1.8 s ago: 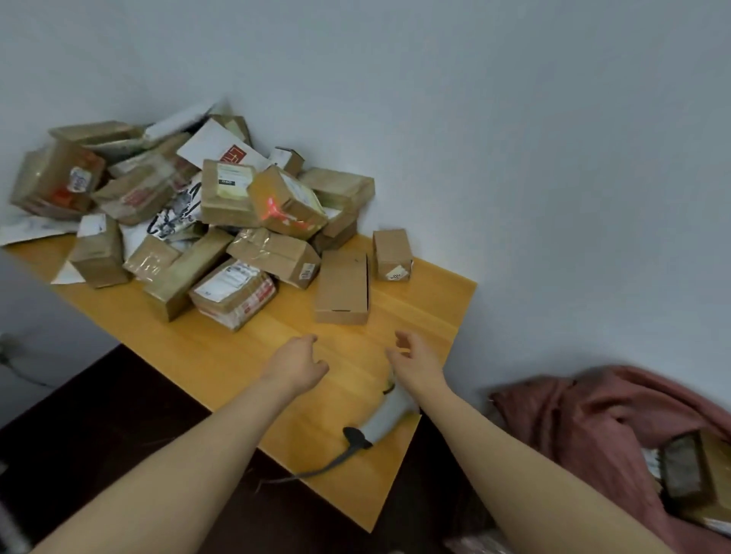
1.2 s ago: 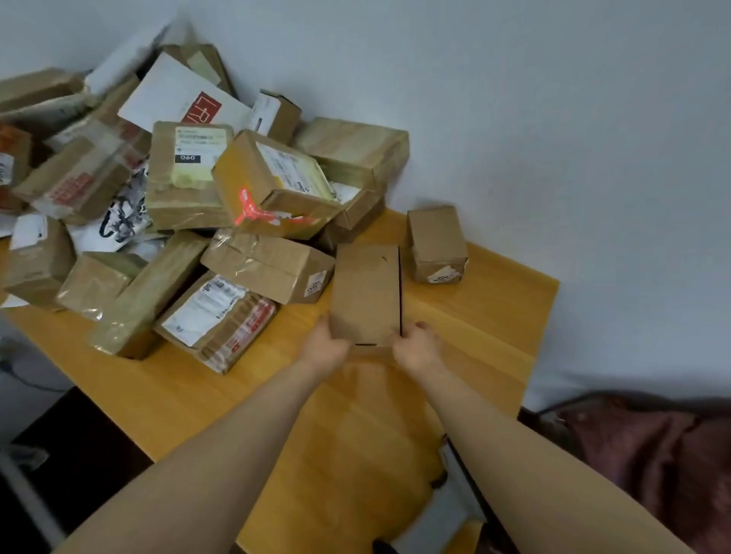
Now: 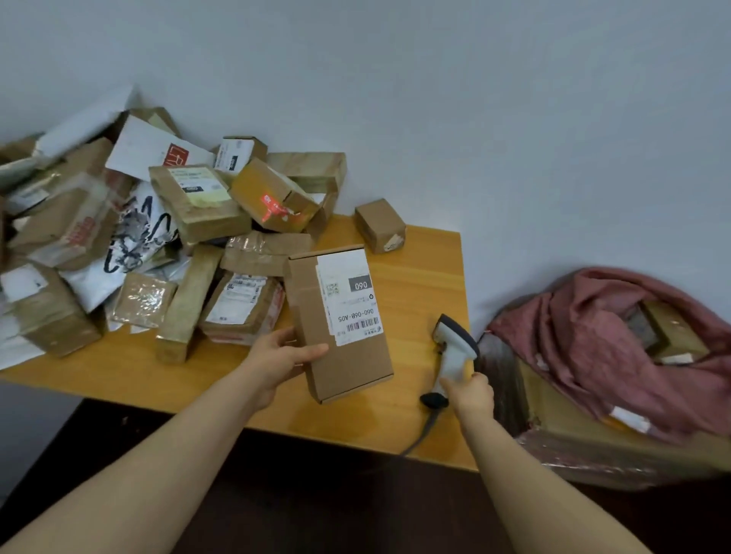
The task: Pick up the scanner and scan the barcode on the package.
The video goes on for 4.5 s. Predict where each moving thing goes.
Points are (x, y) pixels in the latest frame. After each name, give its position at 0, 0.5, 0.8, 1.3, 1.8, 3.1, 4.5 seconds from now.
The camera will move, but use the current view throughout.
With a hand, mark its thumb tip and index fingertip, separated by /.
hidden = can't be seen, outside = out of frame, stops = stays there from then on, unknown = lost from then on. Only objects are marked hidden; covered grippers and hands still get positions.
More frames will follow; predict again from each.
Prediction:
gray handheld barcode scanner: (452, 358) (455, 363) (441, 392) (414, 375) (421, 332) (413, 346) outside
flat brown cardboard box with white label: (339, 322) (329, 384) (355, 379) (353, 388) (335, 315) (320, 285) (690, 370)
left hand: (327, 351)/(316, 334) (339, 403)/(328, 406) (346, 384)/(331, 353) (336, 373)/(328, 376) (321, 342)/(314, 332) (307, 312)/(291, 299) (705, 359)/(693, 366)
right hand: (440, 377)/(466, 382) (442, 393)/(446, 383) (417, 419)/(422, 405) (383, 398)/(390, 387) (397, 348)/(405, 343) (370, 358)/(384, 361) outside

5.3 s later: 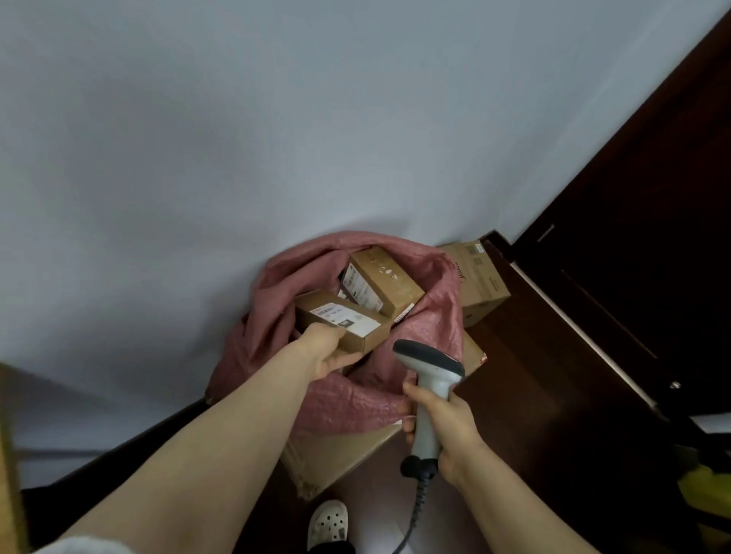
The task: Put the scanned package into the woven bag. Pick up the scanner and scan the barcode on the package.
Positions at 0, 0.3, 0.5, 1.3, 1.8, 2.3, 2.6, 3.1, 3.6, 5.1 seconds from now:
gray handheld barcode scanner: (429, 394) (399, 446) outside outside outside outside outside hidden hidden outside
left hand: (345, 333)/(346, 328) (319, 377)/(310, 362) (214, 531)/(214, 524) outside outside outside unknown
right hand: (401, 390)/(407, 395) (367, 439)/(371, 451) outside outside outside outside unknown

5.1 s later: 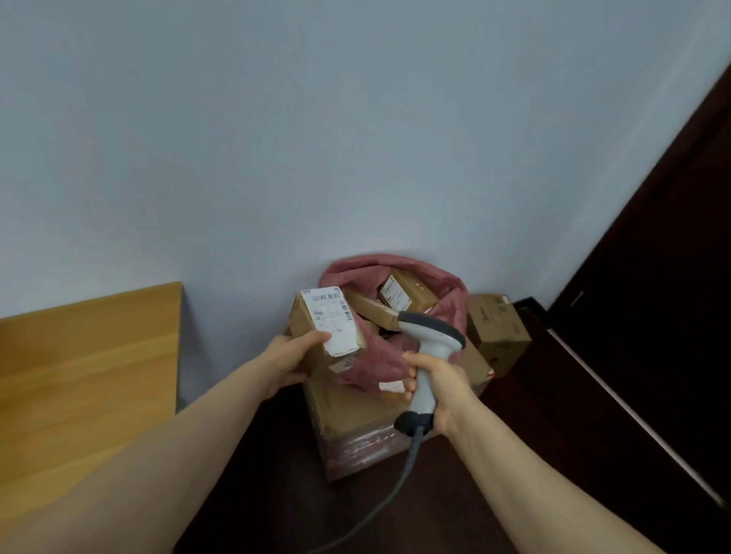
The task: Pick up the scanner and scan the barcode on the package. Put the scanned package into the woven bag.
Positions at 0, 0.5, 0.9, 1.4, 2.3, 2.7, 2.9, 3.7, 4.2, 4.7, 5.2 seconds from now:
gray handheld barcode scanner: (428, 363) (464, 302) (441, 301) (381, 301) outside outside outside outside outside outside outside
small brown cardboard box: (327, 330) (404, 276) (414, 257) (429, 259) hidden hidden hidden hidden hidden hidden hidden
left hand: (329, 335)/(320, 337) (402, 275)/(383, 289) (400, 267)/(386, 285) (344, 300)/(321, 311) outside outside outside outside outside unknown
right hand: (398, 363)/(409, 368) (441, 301)/(450, 303) (420, 301)/(426, 302) (362, 310)/(371, 306) outside outside outside outside outside outside outside

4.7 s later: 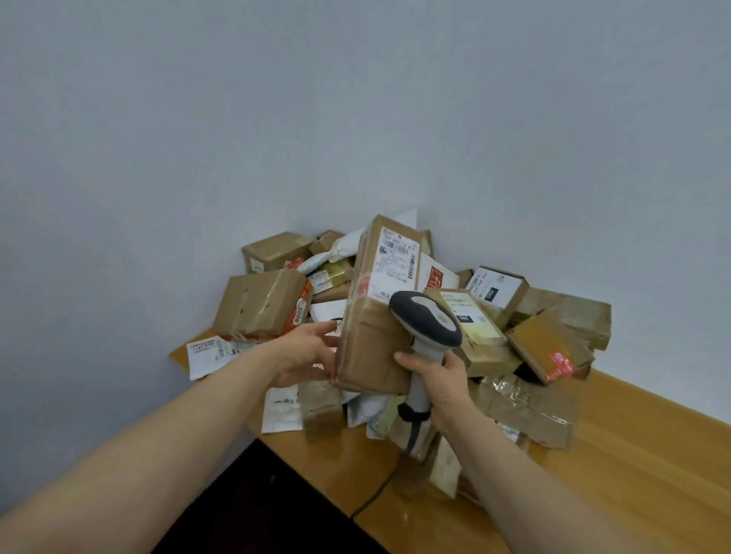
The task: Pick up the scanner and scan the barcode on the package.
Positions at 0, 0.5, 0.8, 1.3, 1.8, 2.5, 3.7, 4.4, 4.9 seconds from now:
gray handheld barcode scanner: (425, 345) (442, 347) (430, 353) (446, 339) (458, 351) (455, 345) (506, 349) (597, 379) outside
long cardboard box with red-printed tape: (380, 306) (371, 312) (373, 323) (355, 313) (368, 309) (375, 291) (363, 263) (432, 278) (686, 398)
left hand: (337, 368)/(352, 329) (367, 360)/(365, 347) (372, 347)/(364, 337) (339, 303)/(341, 331) (347, 373)/(333, 300) (362, 343)/(343, 273) (353, 293)/(336, 239) (423, 323)/(430, 256) (609, 421)/(691, 384)
right hand: (395, 355)/(410, 342) (408, 355)/(423, 347) (400, 363)/(410, 349) (416, 337)/(424, 331) (431, 346)/(428, 340) (424, 340)/(433, 336) (455, 340)/(471, 348) (556, 353)/(540, 352) outside

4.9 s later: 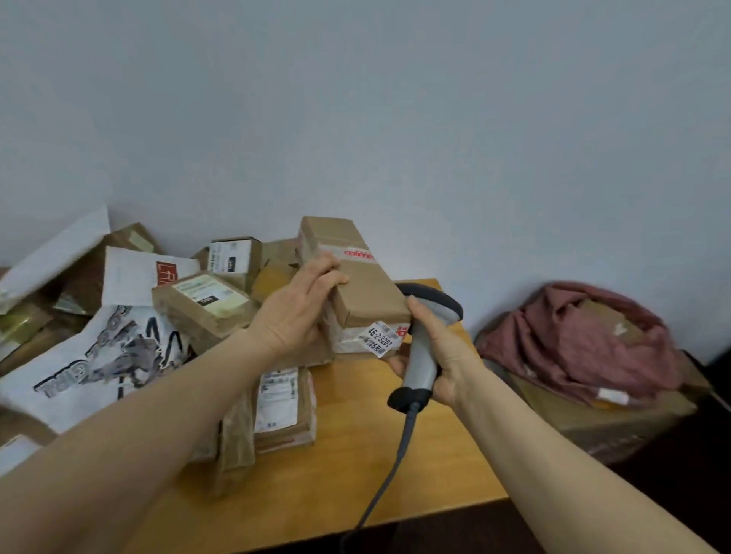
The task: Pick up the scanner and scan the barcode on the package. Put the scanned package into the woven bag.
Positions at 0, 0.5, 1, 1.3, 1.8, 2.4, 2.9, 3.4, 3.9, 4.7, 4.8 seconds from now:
gray handheld barcode scanner: (425, 339) (619, 378) outside outside outside outside outside (614, 382) (454, 340) (390, 297) (386, 292)
long cardboard box with red-printed tape: (353, 286) (541, 309) (702, 351) (703, 320) (623, 301) (616, 315) stops
cardboard box with orange tape and yellowish label: (272, 280) (272, 280) (272, 280) (272, 280) (272, 280) (272, 280) (272, 280) (272, 280) (272, 280) (299, 273) (305, 268)
left hand: (322, 328)/(344, 276) (548, 324)/(515, 333) (721, 341)/(683, 362) (723, 316)/(708, 337) (645, 291)/(633, 306) (651, 319)/(631, 309) (655, 334)/(640, 308) (529, 384)/(494, 347) (340, 351)/(302, 354) (305, 262)/(245, 262) (309, 267)/(265, 265)
right hand: (401, 301)/(394, 321) (591, 349)/(588, 357) outside outside outside (730, 343)/(730, 349) (710, 352)/(717, 353) (594, 392)/(597, 390) (429, 343)/(433, 342) (368, 298)/(371, 297) (364, 289)/(365, 292)

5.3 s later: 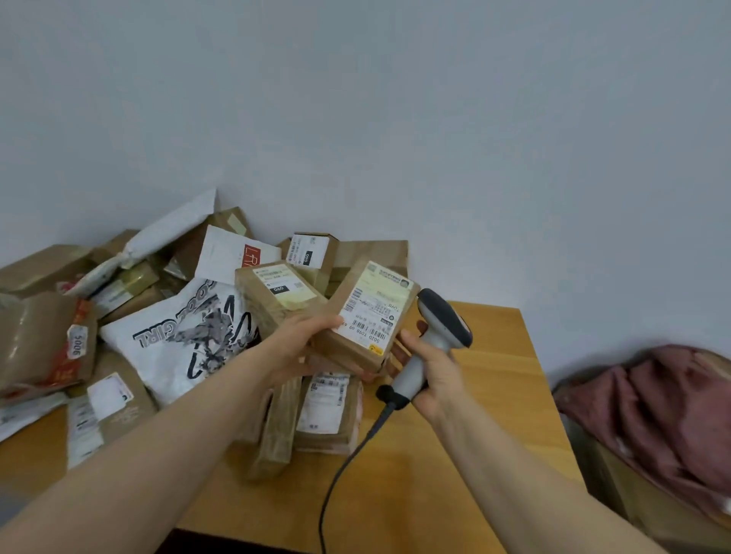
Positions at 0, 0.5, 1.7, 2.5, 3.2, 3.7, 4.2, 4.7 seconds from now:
gray handheld barcode scanner: (428, 345) (455, 377) (582, 422) (556, 444) (565, 433) outside outside outside
cardboard box with orange tape and yellowish label: (363, 315) (368, 326) (450, 310) (390, 326) (416, 326) (616, 390) outside outside
left hand: (344, 324)/(344, 322) (343, 364)/(344, 347) (476, 384)/(447, 358) (399, 382)/(378, 352) (422, 374)/(406, 347) (657, 451)/(598, 416) outside outside/(669, 386)
right hand: (396, 336)/(407, 326) (421, 367)/(432, 354) (544, 392)/(541, 388) (494, 446)/(524, 446) (508, 436)/(533, 435) (717, 463)/(687, 452) outside outside

